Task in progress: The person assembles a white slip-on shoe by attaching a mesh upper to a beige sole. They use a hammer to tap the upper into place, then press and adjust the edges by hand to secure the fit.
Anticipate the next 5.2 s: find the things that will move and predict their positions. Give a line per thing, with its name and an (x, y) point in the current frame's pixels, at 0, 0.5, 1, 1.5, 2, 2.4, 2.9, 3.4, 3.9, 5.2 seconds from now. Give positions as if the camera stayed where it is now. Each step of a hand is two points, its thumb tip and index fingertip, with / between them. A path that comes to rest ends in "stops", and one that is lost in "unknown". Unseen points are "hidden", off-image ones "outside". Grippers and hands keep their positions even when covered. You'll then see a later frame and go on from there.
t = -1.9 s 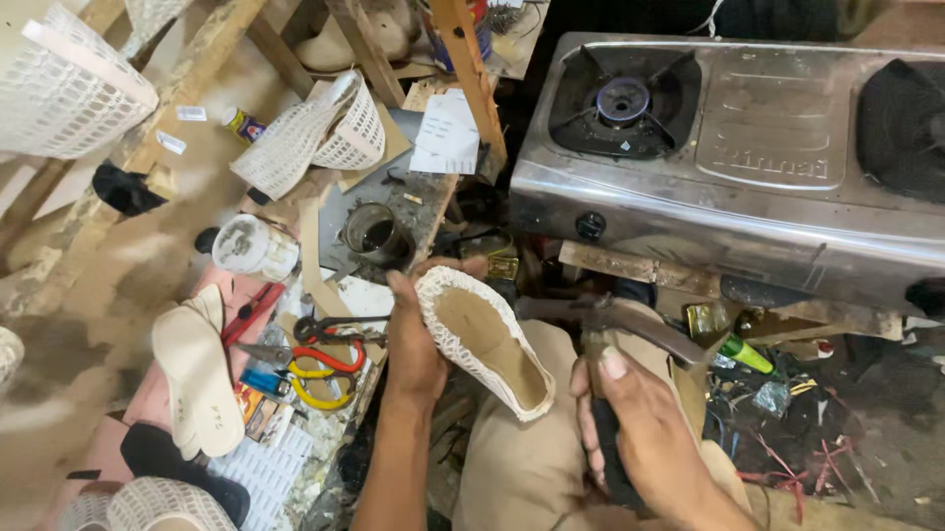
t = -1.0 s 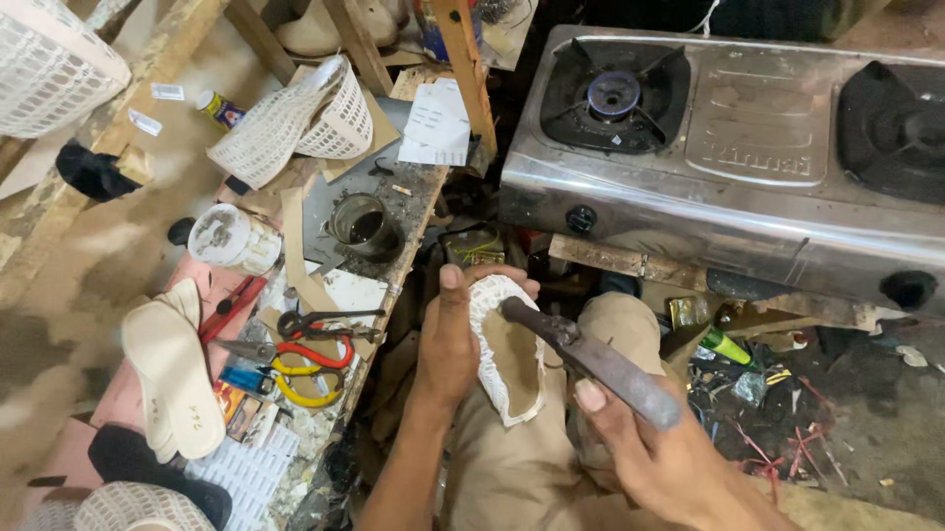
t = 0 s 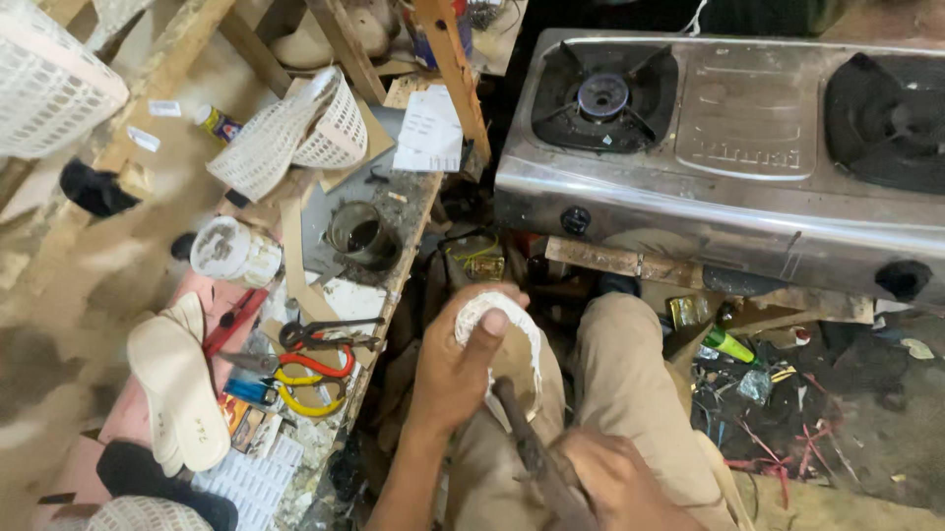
white mesh slip-on shoe on a last: (505, 354) (545, 447) (544, 411) (552, 401) (572, 433) (534, 394) (540, 394) (536, 404) (540, 415) (524, 403)
cobbler's hammer with black grip: (555, 472) (555, 494) (555, 516) stops
left hand: (500, 316)/(511, 293) (485, 380)/(512, 349) (457, 309)/(522, 302) (450, 323)/(504, 306) (503, 372)/(543, 347) (453, 345)/(528, 299) (581, 445)/(542, 346) (591, 471)/(544, 371) (602, 488)/(559, 393) (582, 463)/(545, 394)
right hand: (564, 494)/(562, 471) (605, 459)/(577, 432) (609, 501)/(622, 438) (629, 448)/(605, 402) (549, 435)/(511, 428) (548, 388)/(531, 370) (581, 412)/(570, 398) (580, 430)/(566, 421) (582, 450)/(571, 457) (567, 436)/(558, 433)

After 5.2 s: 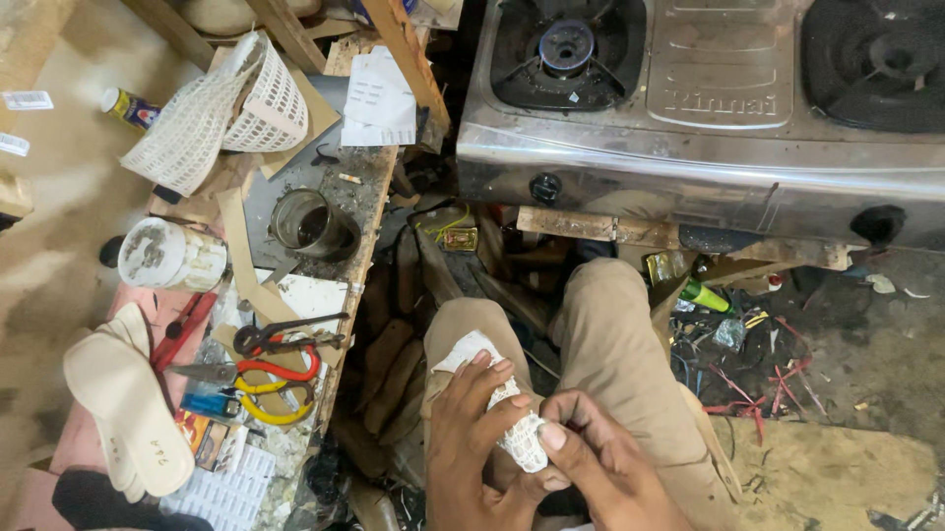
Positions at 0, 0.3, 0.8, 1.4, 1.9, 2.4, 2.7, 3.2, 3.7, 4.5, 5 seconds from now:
white mesh slip-on shoe on a last: (502, 406) (485, 400) (484, 401) (488, 400) (460, 392) (446, 330) (550, 341) (572, 357) (569, 377) (566, 373) (554, 370)
cobbler's hammer with black grip: (555, 504) (555, 504) (555, 504) (555, 504) (555, 504) (555, 504) (530, 515) (847, 390) (605, 331) (610, 330) (685, 306)
left hand: (567, 470)/(522, 398) (519, 456)/(474, 362) (529, 446)/(475, 369) (526, 451)/(489, 373) (479, 410)/(448, 348) (430, 302)/(423, 256) (532, 254)/(545, 244) (537, 270)/(557, 281) (520, 282)/(535, 284) (516, 280)/(540, 284) (527, 279)/(530, 279)
right hand: (549, 433)/(540, 428) (516, 432)/(520, 410) (532, 428)/(526, 409) (537, 422)/(553, 425) (505, 394)/(477, 358) (516, 361)/(510, 326) (541, 513)/(528, 496) (792, 416)/(721, 374) (602, 328)/(602, 308) (603, 348)/(596, 299) (692, 310)/(667, 302)

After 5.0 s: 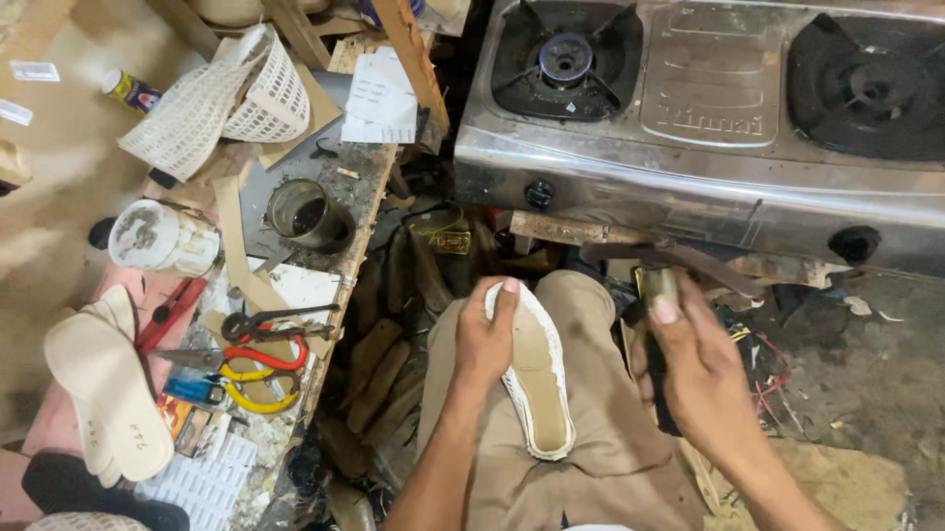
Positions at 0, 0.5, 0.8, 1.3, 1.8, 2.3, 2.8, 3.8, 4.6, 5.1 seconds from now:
white mesh slip-on shoe on a last: (534, 369) (423, 337) (374, 342) (489, 365) (499, 403) (451, 421) (483, 406) (599, 53) (513, 273) (506, 374)
cobbler's hammer with black grip: (660, 310) (520, 353) (504, 514) (514, 521) stops
left hand: (513, 280)/(516, 281) (367, 273)/(376, 270) (254, 302)/(289, 282) (448, 389)/(407, 335) (492, 403)/(477, 329) (480, 403)/(420, 327) (452, 354)/(449, 325) (461, 323)/(465, 305) (423, 280)/(410, 227) (450, 359)/(438, 316)
right hand: (666, 313)/(643, 307) (519, 375)/(513, 397) (512, 511)/(499, 460) (540, 412)/(519, 360) (545, 434)/(501, 390) (442, 377)/(435, 309) (533, 406)/(480, 413) (572, 134)/(647, 39) (561, 337)/(557, 262) (555, 431)/(545, 337)

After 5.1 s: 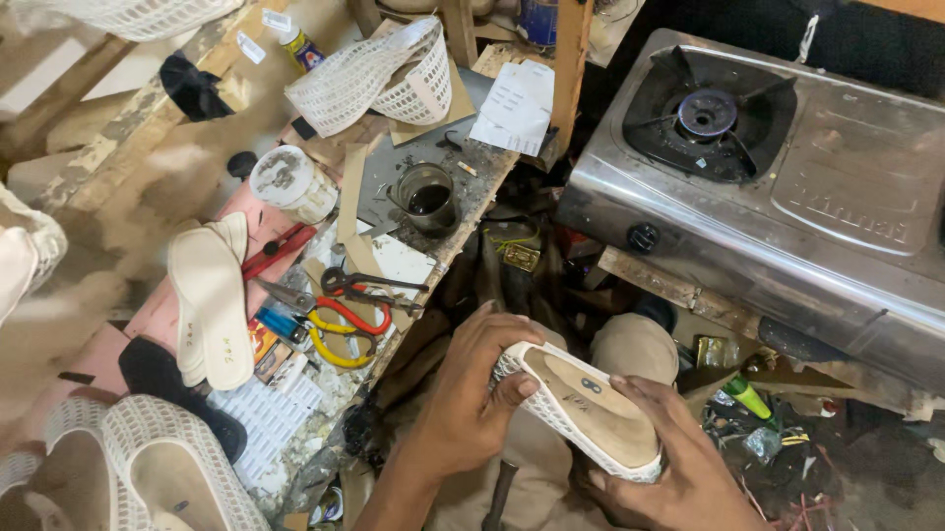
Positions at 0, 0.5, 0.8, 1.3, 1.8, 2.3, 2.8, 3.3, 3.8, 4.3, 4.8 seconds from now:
white mesh slip-on shoe on a last: (582, 410) (510, 431) (506, 464) (487, 486) (484, 481) (498, 489) (505, 488) (497, 500) (493, 512) (486, 495) (422, 429)
left hand: (543, 380)/(538, 334) (494, 384)/(474, 326) (505, 428)/(495, 368) (494, 440)/(485, 381) (489, 441)/(478, 388) (534, 507)/(486, 390) (502, 449)/(493, 391) (502, 449)/(496, 396) (507, 464)/(488, 396) (484, 434)/(486, 403) (361, 386)/(346, 358)
right hand: (606, 481)/(621, 385) (560, 457)/(534, 420) (528, 422)/(510, 378) (516, 440)/(503, 404) (500, 477)/(496, 404) (508, 465)/(495, 403) (525, 454)/(518, 404) (523, 457)/(516, 416) (499, 455)/(471, 415) (504, 478)/(514, 424) (485, 401)/(485, 357)

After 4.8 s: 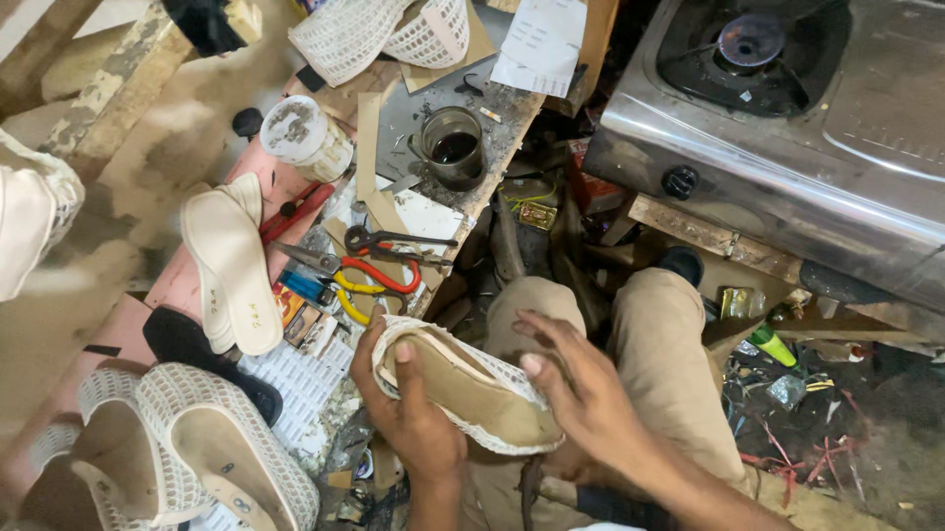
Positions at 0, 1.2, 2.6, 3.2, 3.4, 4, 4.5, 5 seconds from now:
white mesh slip-on shoe on a last: (465, 386) (459, 342) (463, 366) (580, 335) (576, 329) (566, 327) (569, 327) (548, 334)
black metal pincers: (387, 245) (556, 363) (398, 218) stops
left hand: (401, 346)/(382, 320) (431, 312)/(402, 286) (399, 324)/(379, 301) (547, 252)/(533, 230) (545, 249)/(529, 228) (535, 246)/(517, 227) (524, 241)/(505, 222) (498, 253)/(483, 234)
right hand: (526, 358)/(523, 313) (533, 392)/(535, 371) (434, 266)/(422, 235) (618, 327)/(602, 329) (594, 349)/(591, 294) (583, 345)/(574, 285) (627, 294)/(581, 281) (607, 363)/(574, 327)

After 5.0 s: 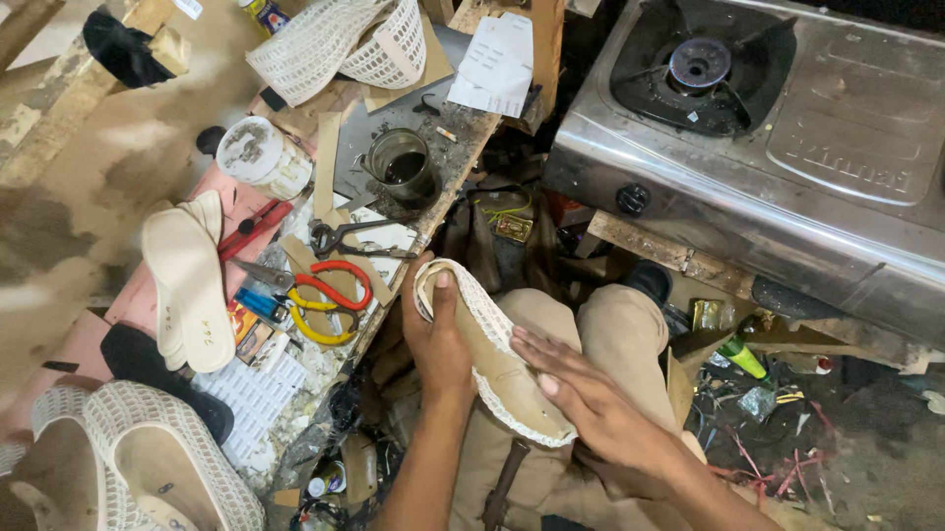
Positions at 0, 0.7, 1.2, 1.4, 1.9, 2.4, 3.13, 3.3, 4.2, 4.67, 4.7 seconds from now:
white mesh slip-on shoe on a last: (493, 354) (498, 356) (504, 329) (508, 332) (497, 329) (498, 326) (483, 333) (485, 336) (480, 345) stops
left hand: (442, 274)/(433, 254) (449, 289)/(440, 266) (466, 319)/(422, 286) (477, 372)/(464, 320) (470, 357)/(452, 331) (468, 349)/(452, 336) (456, 332)/(410, 272) (456, 332)/(411, 269) (454, 341)/(400, 277) (478, 359)/(401, 270) (480, 360)/(403, 269)
right hand: (548, 384)/(521, 347) (534, 357)/(517, 317) (511, 376)/(498, 324) (514, 374)/(503, 342) (497, 379)/(501, 326) (497, 348)/(502, 344) (509, 375)/(512, 309) (508, 362)/(514, 317) (516, 399)/(519, 318) (521, 417)/(538, 328) (522, 416)/(542, 329)

